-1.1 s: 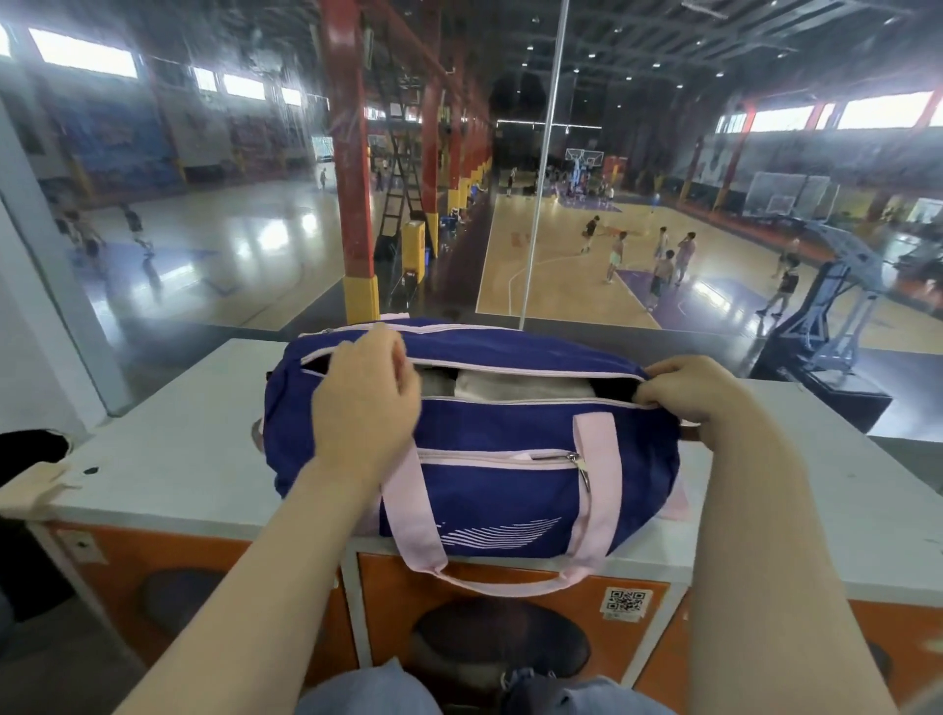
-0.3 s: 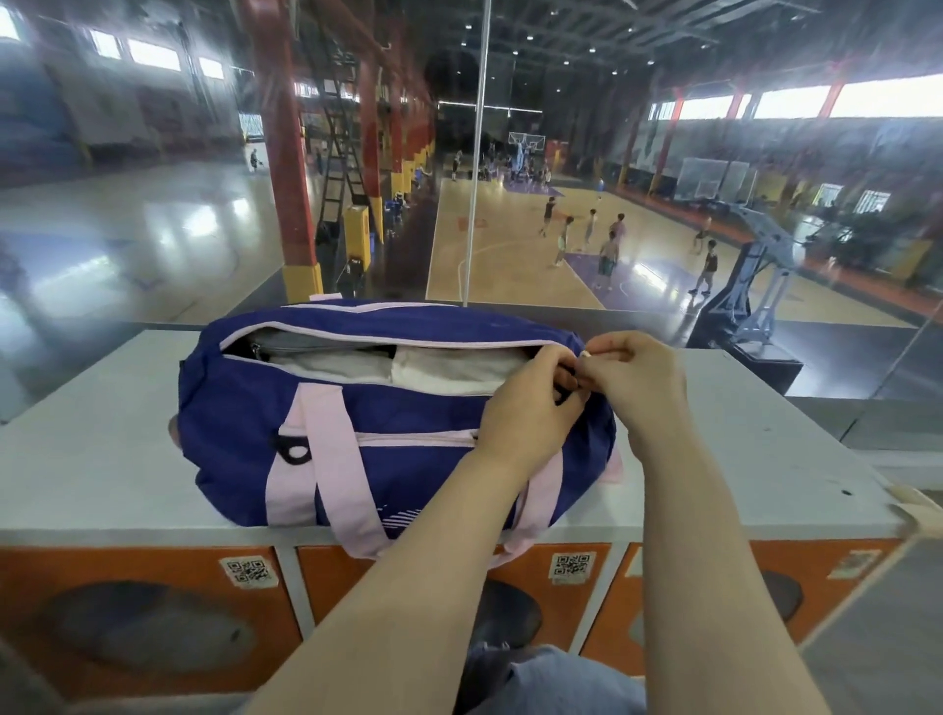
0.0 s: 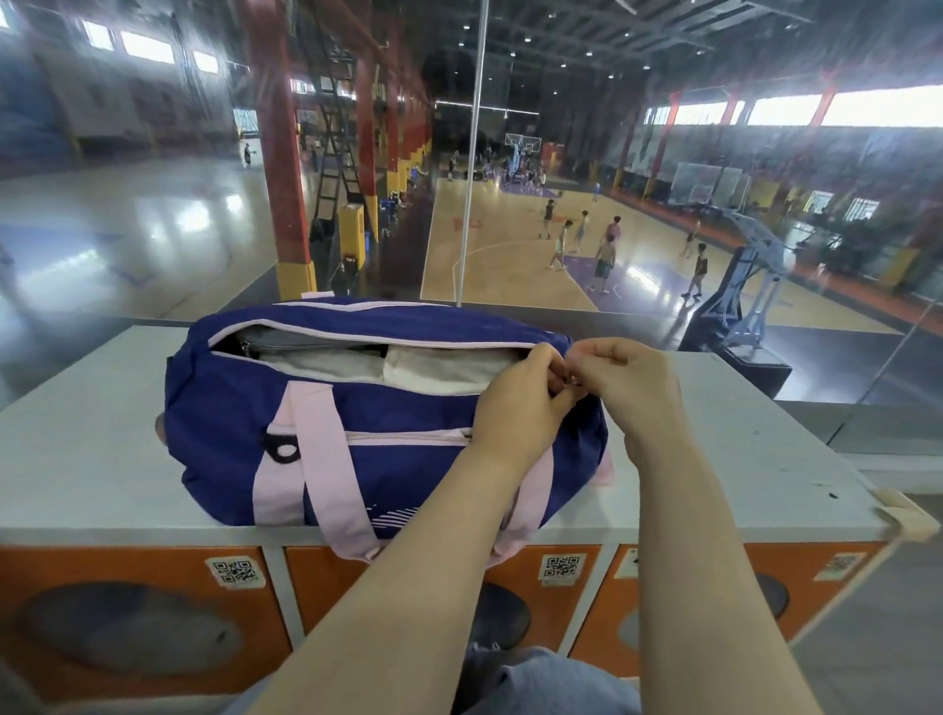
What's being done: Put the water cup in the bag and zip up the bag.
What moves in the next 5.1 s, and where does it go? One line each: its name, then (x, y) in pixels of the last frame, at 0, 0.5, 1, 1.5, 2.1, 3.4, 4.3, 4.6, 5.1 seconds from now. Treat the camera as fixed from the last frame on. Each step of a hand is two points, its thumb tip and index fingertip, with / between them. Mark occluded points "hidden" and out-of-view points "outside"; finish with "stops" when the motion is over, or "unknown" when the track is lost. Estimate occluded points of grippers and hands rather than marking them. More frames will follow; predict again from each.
left hand: (583, 381)/(569, 378) (543, 371)/(557, 361) (479, 347)/(484, 347) (416, 362)/(420, 361) (154, 372)/(153, 372) (481, 422)/(479, 414) (504, 417)/(483, 411) (494, 410)/(486, 401) (482, 412)/(468, 401)
right hand: (568, 354)/(565, 355) (580, 371)/(571, 378) (603, 375)/(606, 370) (453, 358)/(448, 356) (473, 353)/(469, 352) (497, 433)/(531, 422) (526, 410)/(532, 431) (507, 412)/(533, 424) (518, 415)/(524, 422)

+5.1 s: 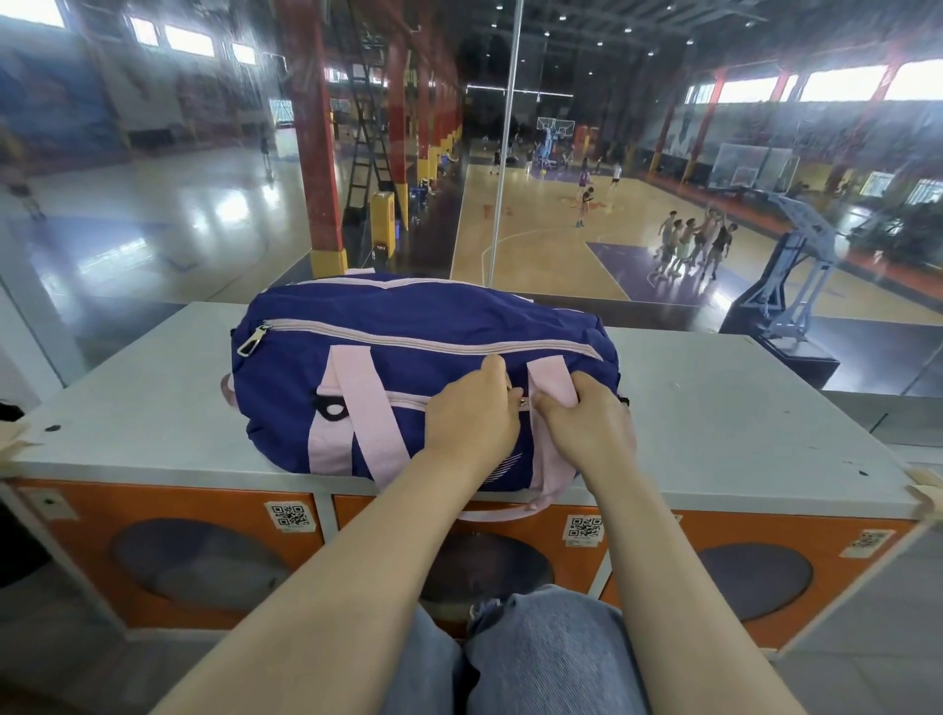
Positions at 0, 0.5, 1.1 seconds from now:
left hand: (515, 376)/(503, 367) (484, 370)/(473, 368) (353, 387)/(330, 378)

